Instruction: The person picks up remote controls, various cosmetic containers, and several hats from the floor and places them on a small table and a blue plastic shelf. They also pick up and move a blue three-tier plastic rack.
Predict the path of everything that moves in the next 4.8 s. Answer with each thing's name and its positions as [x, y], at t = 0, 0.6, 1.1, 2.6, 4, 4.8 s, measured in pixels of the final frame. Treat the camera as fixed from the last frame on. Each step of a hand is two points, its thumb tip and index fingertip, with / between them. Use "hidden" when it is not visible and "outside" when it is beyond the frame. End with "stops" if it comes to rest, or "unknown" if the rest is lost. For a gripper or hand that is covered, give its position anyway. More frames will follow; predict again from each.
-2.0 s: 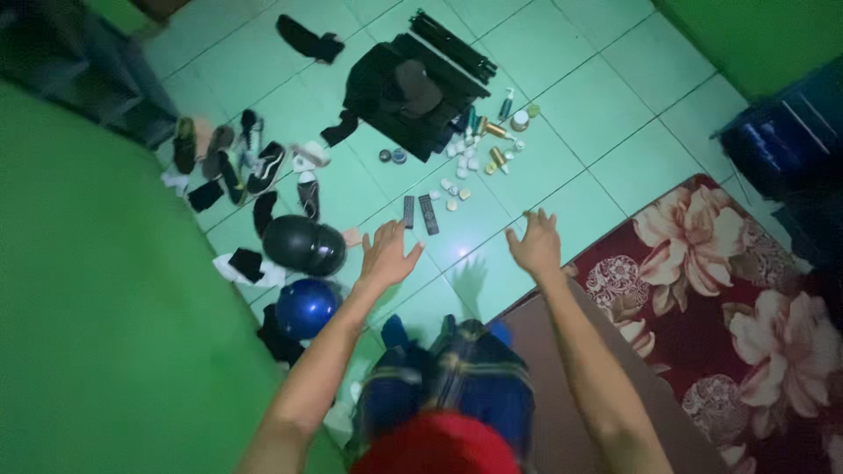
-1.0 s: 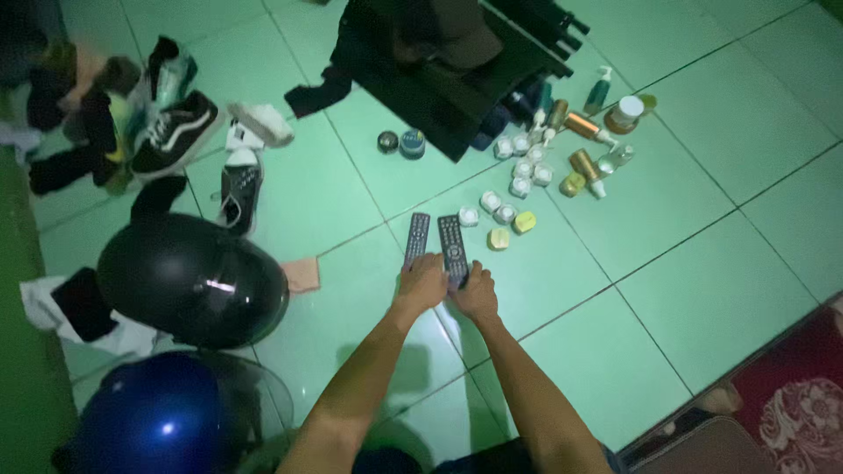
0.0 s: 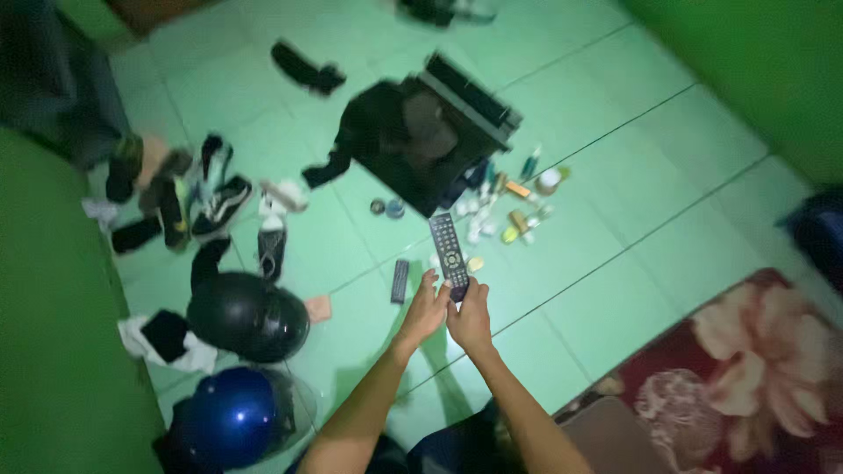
long black remote control: [449, 255] [707, 385] outside outside outside outside
left hand: [447, 284]/[432, 269] [604, 309]/[605, 292] outside outside outside outside
right hand: [450, 302]/[467, 277] [694, 456]/[729, 392] outside outside outside outside

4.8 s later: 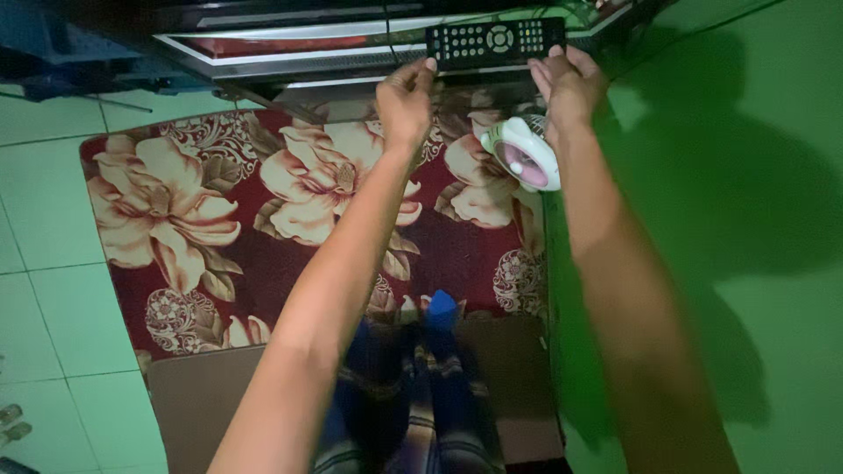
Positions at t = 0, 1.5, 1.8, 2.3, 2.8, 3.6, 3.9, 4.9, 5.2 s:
long black remote control: [495, 41] [534, 7] [534, 7] hidden hidden hidden hidden hidden hidden
left hand: [429, 62]/[426, 62] [473, 157]/[460, 132] [469, 288]/[442, 248] outside outside outside outside outside outside
right hand: [556, 50]/[560, 48] [528, 165]/[534, 150] [547, 269]/[547, 215] outside outside outside outside outside outside

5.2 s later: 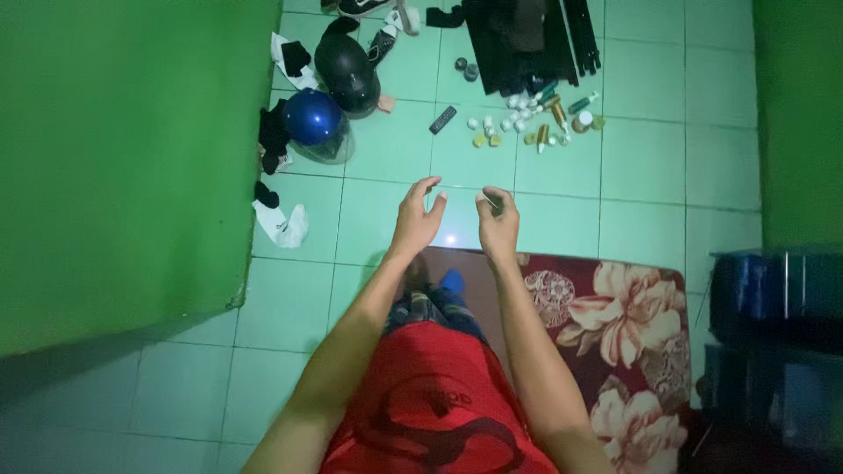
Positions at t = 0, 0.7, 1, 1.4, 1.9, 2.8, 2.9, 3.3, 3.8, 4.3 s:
short black remote control: [441, 120] [441, 120] [441, 120] [441, 120] [441, 120] [441, 120] [441, 120] [445, 135] [443, 129] [419, 147]
left hand: [444, 194]/[438, 177] [407, 47]/[403, 32] [409, 21]/[410, 11] [414, 8]/outside outside [416, 100]/[419, 96] [416, 101]/[418, 98] [415, 100]/[419, 97] [425, 90]/[423, 88] [406, 90]/[408, 93]
right hand: [480, 197]/[486, 189] [454, 65]/[461, 66] [445, 63]/[454, 69] [454, 51]/[460, 57] [450, 12]/[458, 19] [421, 121]/[433, 126] [419, 110]/[434, 114] [422, 106]/[436, 112] [424, 100]/[429, 108] [390, 100]/[398, 107]

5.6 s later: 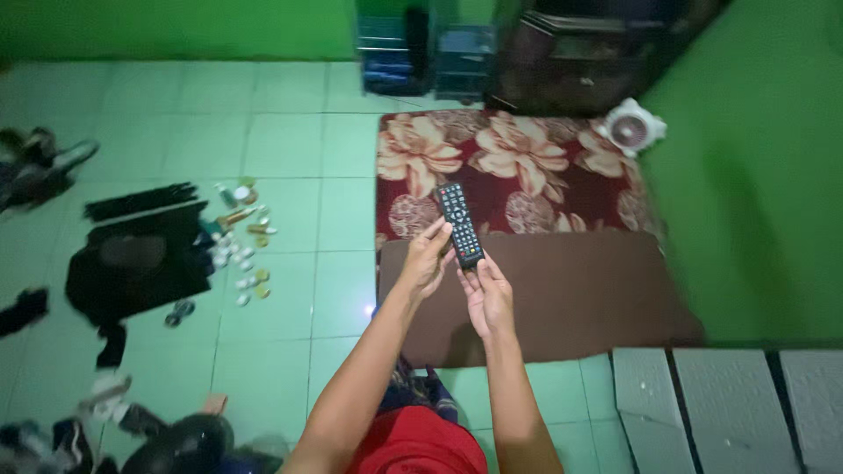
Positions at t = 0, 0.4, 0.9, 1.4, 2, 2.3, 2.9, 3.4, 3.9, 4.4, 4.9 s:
short black remote control: [460, 225] [550, 176] [570, 114] [609, 83] [648, 44] [642, 30] [622, 4] outside outside stops
left hand: [448, 227]/[455, 217] [529, 182]/[532, 175] [552, 126]/[543, 97] [595, 92]/[576, 76] [629, 66]/[622, 65] [624, 43]/[621, 49] [608, 4]/[602, 10] [569, 2]/[562, 8] outside outside outside
right hand: [483, 262]/[475, 248] [563, 221]/[557, 214] [587, 160]/[581, 155] [629, 118]/[619, 116] [640, 76]/[642, 78] [639, 59]/[635, 63] [642, 17]/[631, 23] outside/[600, 4] outside/[588, 5] stops

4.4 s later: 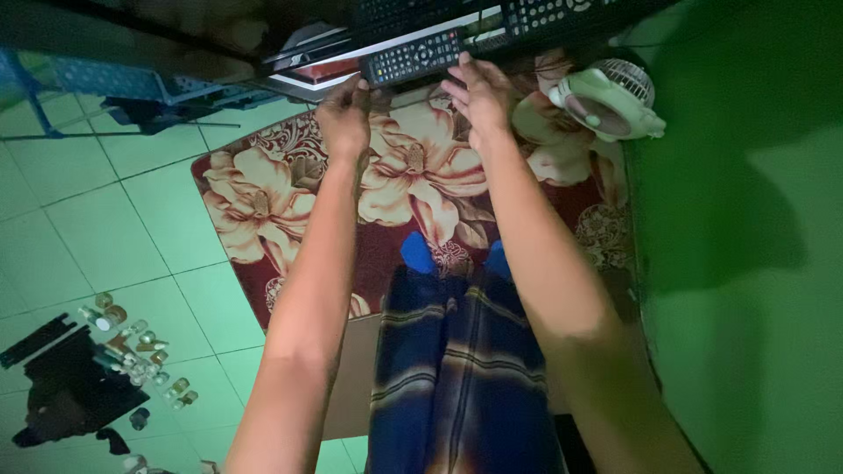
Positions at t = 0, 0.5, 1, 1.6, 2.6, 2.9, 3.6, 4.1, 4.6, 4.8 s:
left hand: [362, 82]/[365, 76] [359, 85]/[360, 77] [365, 84]/[364, 79] [382, 84]/[363, 82] [386, 89]/[380, 80] [392, 102]/[385, 90] [340, 390]/[337, 367] outside outside outside
right hand: [464, 57]/[463, 62] [461, 56]/[462, 59] [467, 57]/[467, 60] [458, 60]/[457, 58] [446, 68]/[442, 70] [444, 90]/[441, 89] [362, 376]/[360, 351] outside outside outside

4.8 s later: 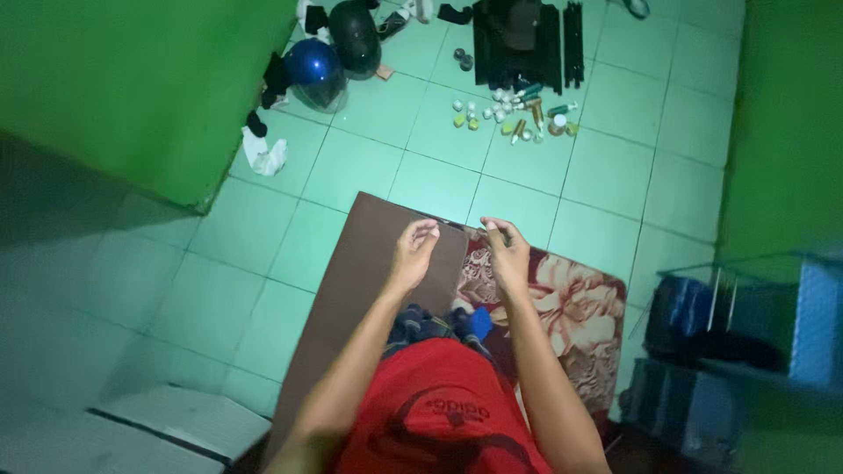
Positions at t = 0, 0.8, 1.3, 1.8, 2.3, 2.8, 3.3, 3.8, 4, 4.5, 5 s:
left hand: [435, 231]/[434, 223] [460, 108]/[457, 104] [420, 20]/[420, 19] outside outside outside outside outside outside outside outside
right hand: [491, 223]/[485, 218] [499, 100]/[499, 96] [446, 26]/[459, 23] outside outside outside outside outside outside outside outside

